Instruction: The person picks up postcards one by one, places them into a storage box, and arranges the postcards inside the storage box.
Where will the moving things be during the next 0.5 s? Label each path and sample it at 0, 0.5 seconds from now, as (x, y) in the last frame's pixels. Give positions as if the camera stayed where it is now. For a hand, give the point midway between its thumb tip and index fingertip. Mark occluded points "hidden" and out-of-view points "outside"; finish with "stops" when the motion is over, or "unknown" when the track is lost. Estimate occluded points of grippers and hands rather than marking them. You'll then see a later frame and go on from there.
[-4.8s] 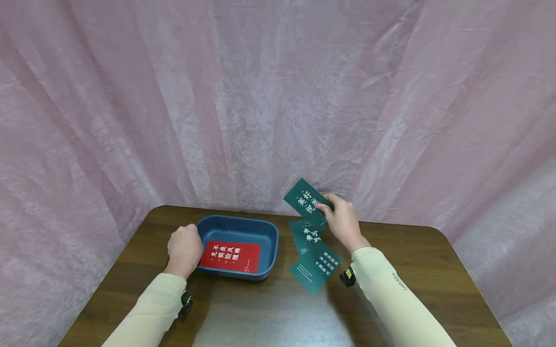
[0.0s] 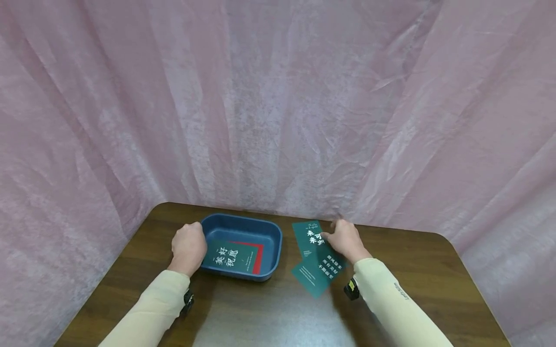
right hand: (323, 230) (313, 237)

